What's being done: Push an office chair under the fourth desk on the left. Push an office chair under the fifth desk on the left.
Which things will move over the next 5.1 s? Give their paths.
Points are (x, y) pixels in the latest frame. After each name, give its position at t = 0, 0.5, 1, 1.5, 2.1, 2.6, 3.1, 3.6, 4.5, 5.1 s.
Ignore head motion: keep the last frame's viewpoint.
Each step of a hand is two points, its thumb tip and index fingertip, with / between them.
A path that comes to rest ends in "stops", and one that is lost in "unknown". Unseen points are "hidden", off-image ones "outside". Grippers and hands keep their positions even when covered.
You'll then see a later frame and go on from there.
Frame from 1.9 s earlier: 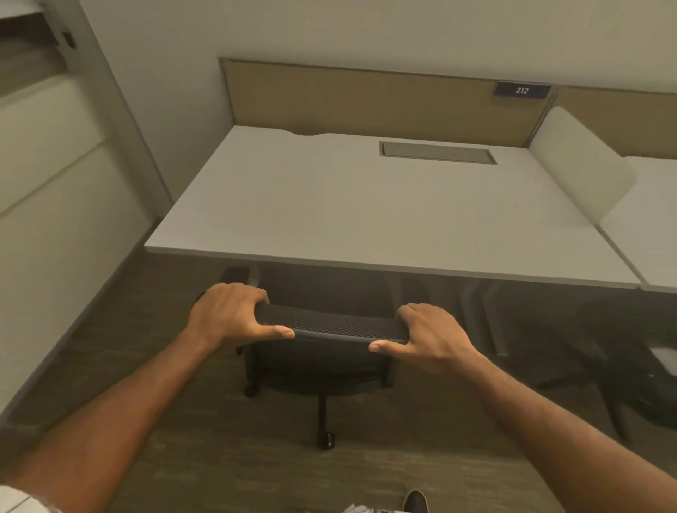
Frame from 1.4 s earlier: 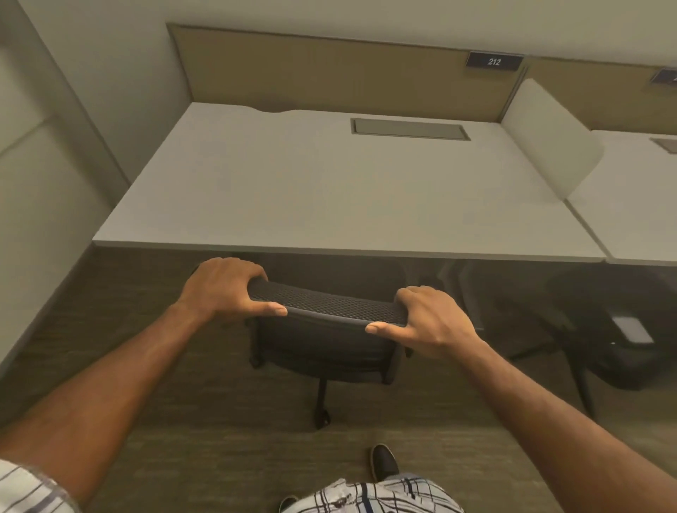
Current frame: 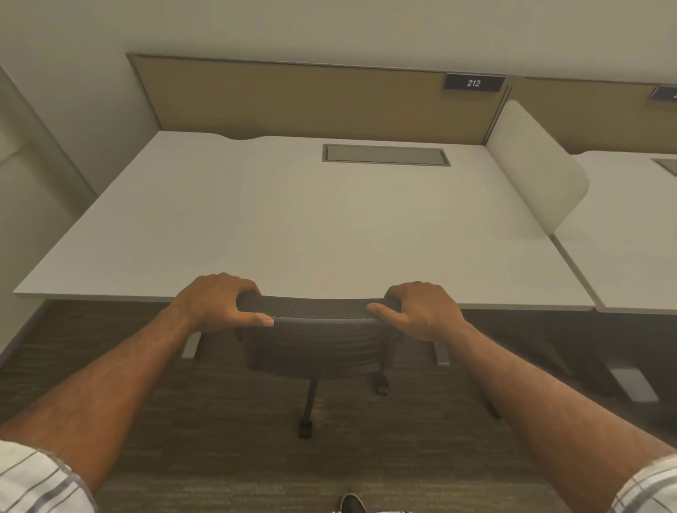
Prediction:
black mesh office chair: (317, 344) (486, 358) stops
black mesh office chair: (624, 370) (624, 370) (624, 370) (624, 370) (624, 370) (624, 370) (624, 370) (624, 370) outside outside
left hand: (272, 317)/(261, 298) (297, 329)/(301, 281) (394, 444)/(397, 376) outside/(522, 505) outside outside outside outside outside outside
right hand: (369, 304)/(394, 311) (384, 317)/(398, 282) (467, 510)/(511, 459) outside outside outside outside outside outside outside

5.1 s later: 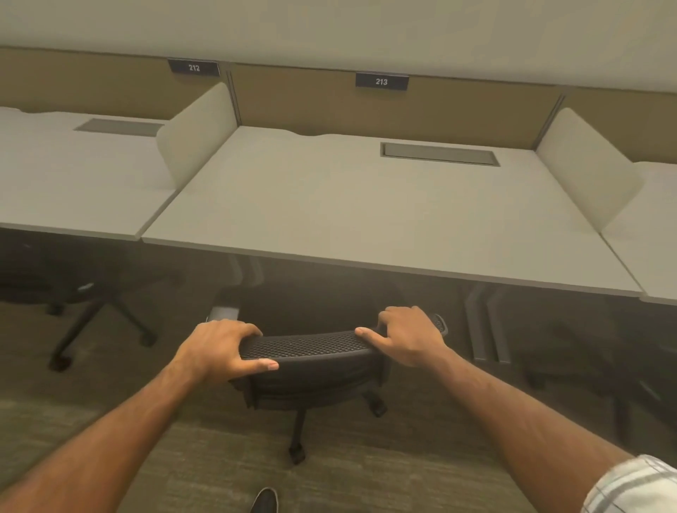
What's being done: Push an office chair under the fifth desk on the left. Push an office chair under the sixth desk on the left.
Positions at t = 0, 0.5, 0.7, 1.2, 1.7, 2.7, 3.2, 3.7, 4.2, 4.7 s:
black mesh office chair: (315, 370) (332, 371) (339, 359) (352, 318) (369, 286) stops
left hand: (278, 363)/(265, 336) (289, 351)/(280, 324) (295, 331)/(286, 309) (317, 282)/(311, 270) (347, 263)/(325, 258) (403, 259)/(397, 235) (540, 358)/(536, 313) outside outside outside
right hand: (358, 327)/(390, 340) (375, 329)/(405, 346) (378, 314)/(408, 332) (393, 277)/(415, 296) (418, 256)/(436, 270) (452, 260)/(473, 248) (608, 377)/(622, 361) outside outside outside

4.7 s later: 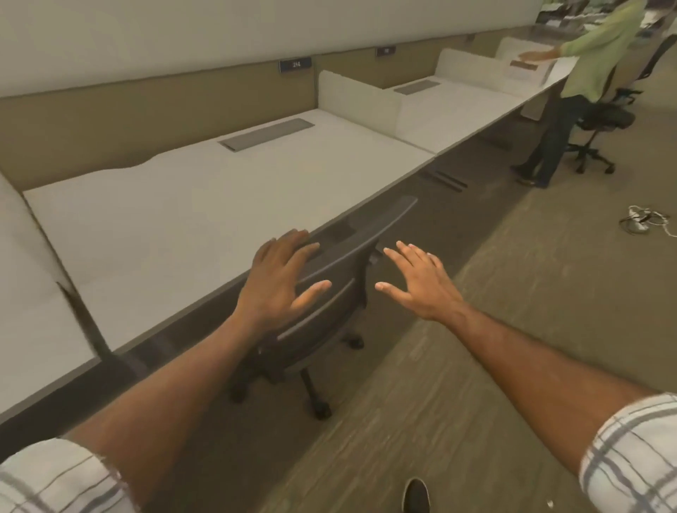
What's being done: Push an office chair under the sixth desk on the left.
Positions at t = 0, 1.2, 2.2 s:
black mesh office chair: (323, 301) (323, 309) (326, 272)
left hand: (326, 279)/(315, 245) (358, 242)/(328, 237) (375, 199)/(337, 213)
right hand: (379, 283)/(388, 249) (386, 207)/(400, 214) (390, 175)/(396, 184)

